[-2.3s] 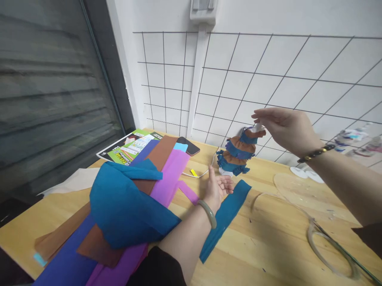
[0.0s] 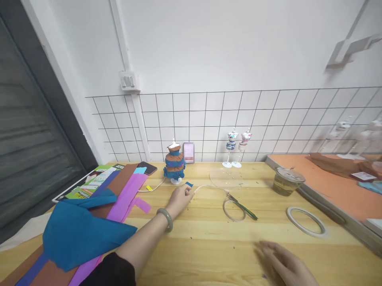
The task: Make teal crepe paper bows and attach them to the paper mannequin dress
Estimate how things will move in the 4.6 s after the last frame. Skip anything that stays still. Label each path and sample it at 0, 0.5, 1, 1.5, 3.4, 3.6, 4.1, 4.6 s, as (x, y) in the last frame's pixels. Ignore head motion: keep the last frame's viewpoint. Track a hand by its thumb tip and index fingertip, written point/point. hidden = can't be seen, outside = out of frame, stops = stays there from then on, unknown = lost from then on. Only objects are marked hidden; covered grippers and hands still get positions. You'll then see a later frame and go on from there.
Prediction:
narrow teal crepe paper strip: (189, 185) (189, 185) (189, 185) (189, 185) (189, 185) (189, 185) (164, 217) (168, 217)
yellow and black thread snips: (242, 207) (238, 202) (236, 207) (233, 216) (263, 206) (271, 214) stops
thin white tape backing strip: (206, 186) (218, 187) (210, 201) (209, 217) hidden (129, 190) stops
left hand: (193, 192)/(193, 192) (212, 185)/(211, 188) (198, 207)/(203, 208) (200, 224)/(200, 228) unknown

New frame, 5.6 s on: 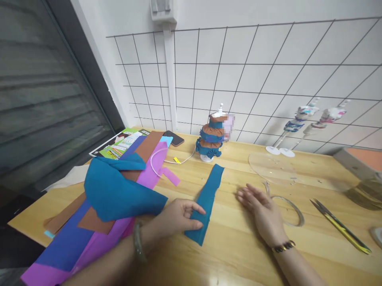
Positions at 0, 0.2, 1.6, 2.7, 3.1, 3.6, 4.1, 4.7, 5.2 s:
narrow teal crepe paper strip: (207, 200) (212, 210) (210, 163) (203, 166) (212, 166) (221, 187) (220, 183) stops
left hand: (205, 229)/(205, 216) (207, 209)/(210, 199) (212, 148)/(212, 130) (200, 162)/(206, 149) (197, 165)/(203, 157) (218, 202)/(220, 195) (221, 199)/(223, 196) (215, 195)/(219, 192) (220, 221)/(219, 218)
right hand: (244, 190)/(245, 185) (243, 194)/(243, 189) (228, 167)/(224, 165) (214, 187)/(206, 172) (234, 179)/(228, 175) (239, 162)/(241, 149) (230, 216)/(218, 205) (227, 218)/(219, 215) (228, 218)/(223, 219)

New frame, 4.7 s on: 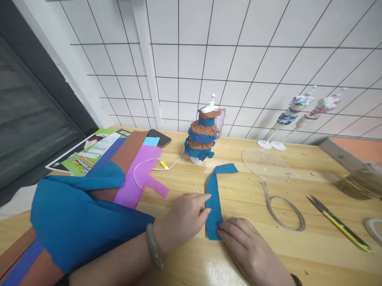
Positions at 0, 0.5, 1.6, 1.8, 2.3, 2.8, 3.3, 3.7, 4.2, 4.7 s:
left hand: (210, 210)/(215, 203) (219, 242)/(217, 237) (213, 235)/(211, 238) (213, 234)/(209, 237) (212, 233)/(208, 237) (213, 234)/(206, 238) (213, 232)/(205, 237) stops
right hand: (227, 240)/(217, 235) (228, 238)/(223, 240) (227, 235)/(227, 243) (227, 235)/(227, 243) (227, 234)/(227, 242) (227, 235)/(228, 242) (227, 235)/(229, 243) (226, 234)/(228, 243) (230, 233)/(232, 242) (230, 247)/(219, 243)

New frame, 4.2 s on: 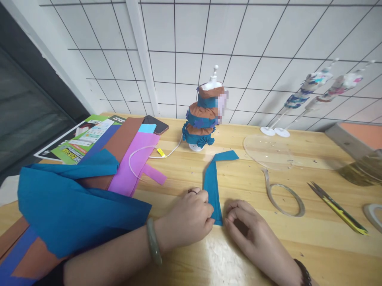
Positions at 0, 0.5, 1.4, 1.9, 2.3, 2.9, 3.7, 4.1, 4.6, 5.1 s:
left hand: (211, 220)/(203, 221) (211, 221)/(203, 221) (212, 229)/(208, 223) (215, 215)/(214, 220) (218, 215)/(221, 213) (215, 209)/(222, 210) (213, 210)/(219, 213) (212, 213)/(220, 213) (216, 213)/(218, 210) (216, 211)/(221, 208)
right hand: (228, 220)/(230, 228) (228, 233)/(216, 230) (222, 228)/(217, 230) (224, 224)/(219, 214) (226, 219)/(221, 220) (228, 216)/(226, 214) (232, 217)/(228, 221) (235, 217)/(228, 219) (229, 216)/(227, 215) (229, 218)/(226, 213)

